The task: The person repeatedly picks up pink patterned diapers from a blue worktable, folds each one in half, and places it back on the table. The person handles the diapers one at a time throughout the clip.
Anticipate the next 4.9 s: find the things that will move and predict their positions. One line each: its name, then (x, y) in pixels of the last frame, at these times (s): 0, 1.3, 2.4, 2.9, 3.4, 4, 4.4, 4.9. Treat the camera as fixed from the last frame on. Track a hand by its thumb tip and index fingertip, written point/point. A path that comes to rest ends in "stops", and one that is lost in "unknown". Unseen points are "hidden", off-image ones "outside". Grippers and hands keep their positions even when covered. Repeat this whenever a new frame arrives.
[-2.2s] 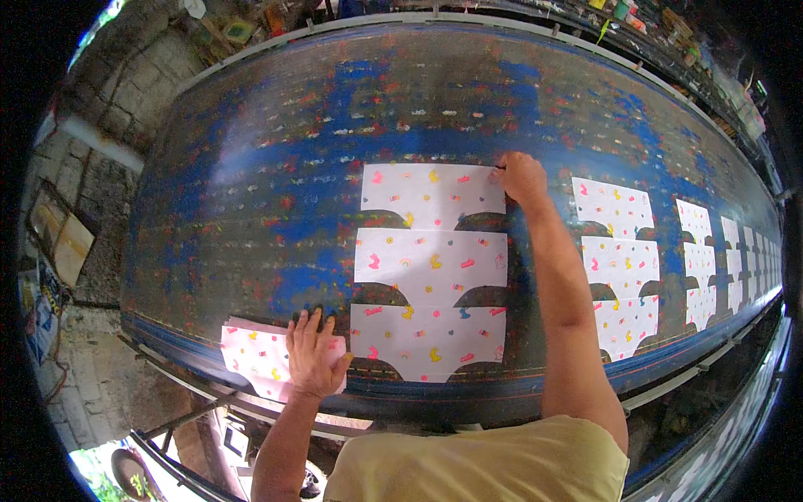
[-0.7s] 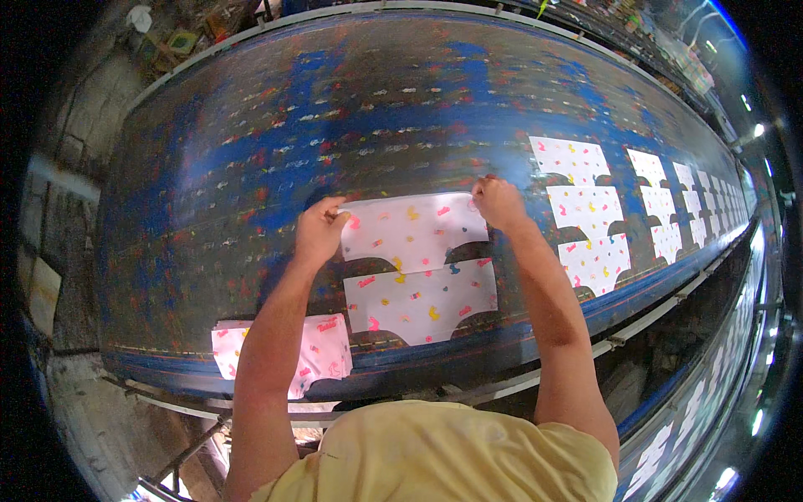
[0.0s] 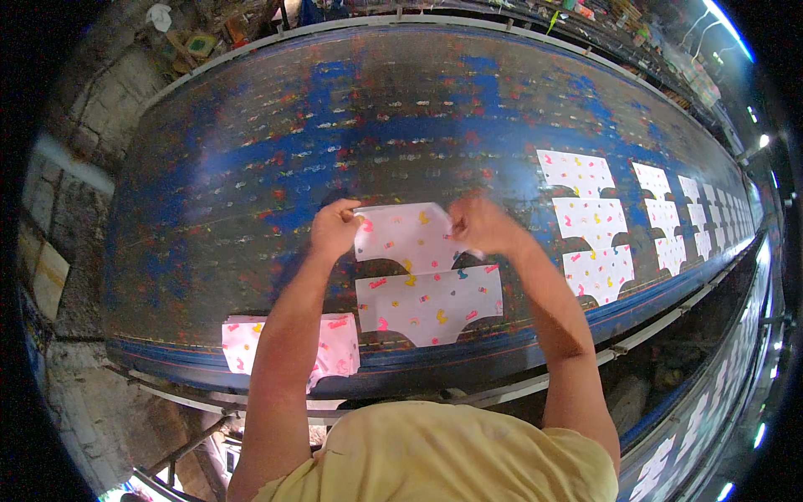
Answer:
pink patterned diaper-shaped fabric piece: (408, 235) (429, 303) (402, 335) (445, 333) (584, 305) (588, 276) (587, 278) (611, 293)
left hand: (360, 220)/(356, 205) (359, 286)/(355, 271) (352, 281)/(362, 265) (352, 274)/(356, 267) (557, 290)/(547, 259) (550, 266)/(549, 256) (546, 270)/(539, 254) (553, 267)/(557, 257)
right hand: (458, 233)/(459, 228) (496, 268)/(490, 265) (427, 401)/(433, 395) (515, 352)/(516, 345) (626, 294)/(625, 292) (619, 250)/(617, 247) (618, 251)/(620, 248) (650, 298)/(652, 292)

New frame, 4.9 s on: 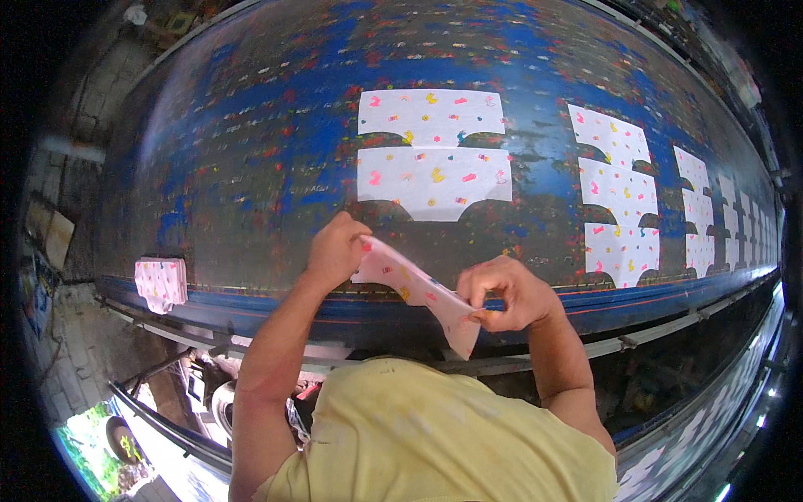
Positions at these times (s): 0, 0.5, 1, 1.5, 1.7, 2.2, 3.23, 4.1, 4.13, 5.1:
stack of pink patterned fabric pieces: (161, 282) (161, 282) (161, 282) (161, 282) (161, 282) (161, 282) (161, 282) (161, 282) (161, 282) (191, 263)
pink patterned diaper-shaped fabric piece: (418, 289) (436, 189) (436, 184) (410, 201) (426, 162) (432, 123) (325, 245) (340, 285) (338, 284) (307, 287)
left hand: (358, 236)/(367, 225) (367, 168)/(370, 156) (371, 162)/(363, 146) (365, 161)/(369, 154) (355, 139)/(358, 134) (368, 107)/(365, 98) (269, 206)/(276, 202) (353, 307)/(350, 265) (355, 307)/(353, 265) (163, 262)/(162, 266)
right hand: (470, 319)/(481, 310) (506, 166)/(507, 159) (506, 163)/(511, 158) (460, 234)/(460, 228) (503, 158)/(496, 152) (497, 105)/(496, 100) (407, 301)/(399, 298) (446, 314)/(435, 297) (451, 316)/(440, 299) (303, 343)/(292, 329)

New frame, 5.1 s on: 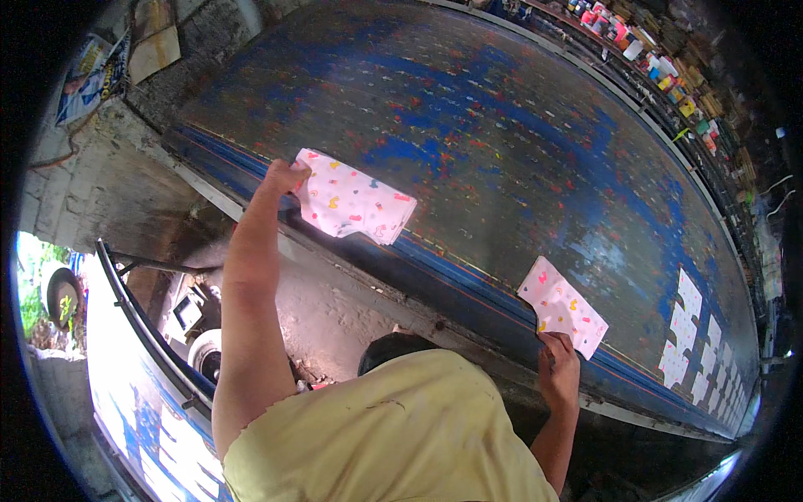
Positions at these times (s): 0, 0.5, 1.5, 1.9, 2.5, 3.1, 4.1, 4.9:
stack of pink patterned fabric pieces: (354, 201) (357, 198) (594, 329) (568, 316) (561, 312) (565, 316) (645, 419) (652, 375)
left hand: (309, 174)/(294, 177) (327, 161)/(319, 151) (564, 263)/(550, 268) (533, 261)/(522, 262) (519, 246)/(516, 249) (513, 250)/(510, 251) (637, 368)/(638, 351) (634, 361)/(650, 345)
right hand: (545, 351)/(543, 337) (552, 362)/(549, 347) (602, 339)/(602, 325) (583, 330)/(583, 318) (591, 329)/(598, 315) (588, 333)/(590, 326) (648, 427)/(652, 411) (686, 440)/(697, 427)

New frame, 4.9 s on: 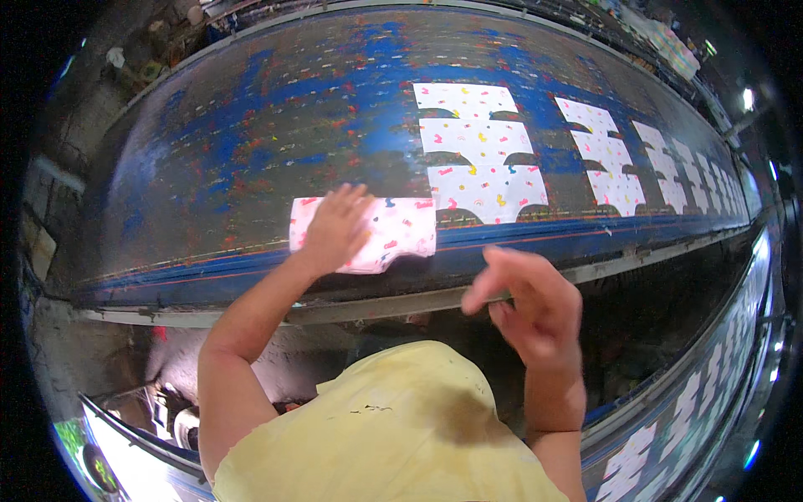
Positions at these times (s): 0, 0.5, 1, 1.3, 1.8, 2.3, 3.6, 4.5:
pink patterned diaper-shaped fabric piece: (465, 99) (465, 99) (465, 99) (455, 111) (455, 111) (448, 153) (471, 157) (466, 151)
left hand: (361, 231)/(365, 198) (384, 261)/(387, 218) (436, 259)/(428, 221) (433, 260)/(428, 224) (435, 261)/(427, 224) (422, 164)/(426, 129) (414, 134)/(410, 131) (417, 137)/(412, 132)
right hand: (489, 308)/(482, 265) (503, 247)/(464, 216) (502, 133)/(503, 132) (505, 97)/(508, 96) (499, 99)/(500, 100) (507, 169)/(512, 164) (526, 134)/(521, 132) (515, 134)/(516, 133)

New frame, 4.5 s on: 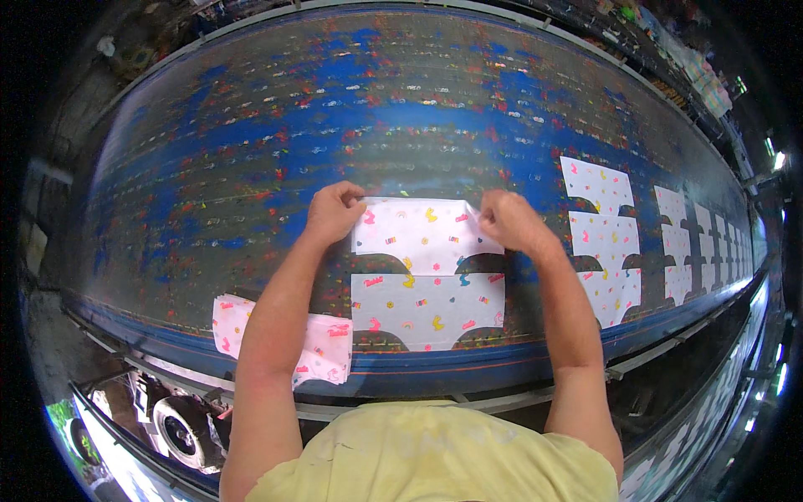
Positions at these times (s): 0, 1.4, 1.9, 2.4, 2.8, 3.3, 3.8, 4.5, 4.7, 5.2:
pink patterned diaper-shaped fabric piece: (420, 232) (428, 307) (419, 303) (398, 323) (434, 330) (593, 325) (589, 295) (593, 291) (590, 298) (613, 333)
left hand: (362, 207)/(360, 196) (355, 280)/(357, 270) (349, 279)/(342, 265) (349, 277)/(352, 259) (355, 260)/(358, 256) (558, 311)/(557, 311) (552, 279)/(547, 267) (558, 274)/(553, 259) (559, 270)/(559, 257) (571, 293)/(575, 289)
right hand: (485, 221)/(488, 219) (503, 278)/(497, 274) (490, 277)/(495, 273) (442, 386)/(448, 377) (508, 365)/(507, 355) (638, 310)/(635, 302) (628, 272)/(625, 270) (630, 280)/(632, 280) (625, 330)/(627, 328) (653, 350)/(657, 346)

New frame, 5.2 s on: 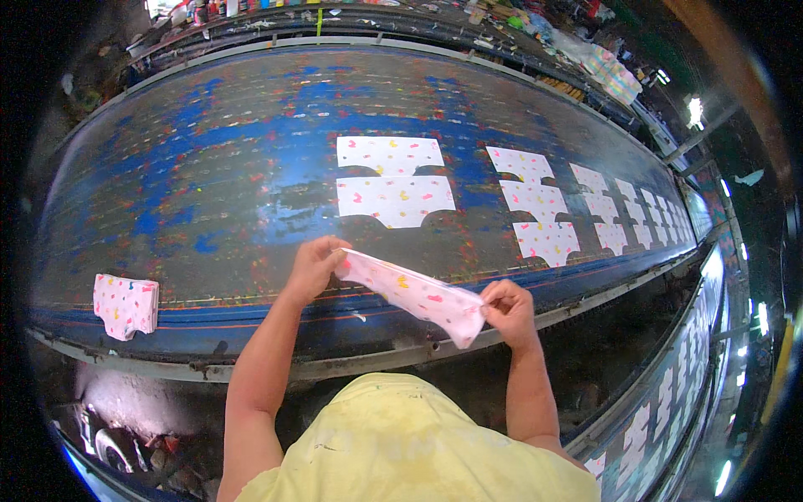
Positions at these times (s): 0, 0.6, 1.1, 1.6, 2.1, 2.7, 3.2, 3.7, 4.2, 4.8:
pink patterned diaper-shaped fabric piece: (412, 294) (414, 275) (414, 275) (414, 275) (414, 275) (414, 275) (414, 275) hidden hidden hidden
pink patterned diaper-shaped fabric piece: (395, 198) (395, 198) (390, 206) (390, 205) (390, 170) (389, 163) (390, 168) (416, 286) (407, 277) (416, 276)
left hand: (343, 254)/(349, 251) (320, 247)/(318, 237) (320, 244)/(319, 247) (337, 197)/(339, 184) (338, 154)/(336, 151) (338, 149)/(334, 146) (328, 141)/(331, 136) (349, 264)/(349, 266) (345, 253)/(339, 242) (357, 256)/(353, 239)
right hand: (480, 307)/(484, 301) (469, 225)/(468, 222) (436, 187)/(439, 184) (442, 206)/(444, 203) (442, 148)/(437, 146) (433, 146)/(433, 146) (445, 184)/(436, 176) (474, 268)/(469, 264) (461, 261)/(463, 250) (461, 263)/(468, 254)

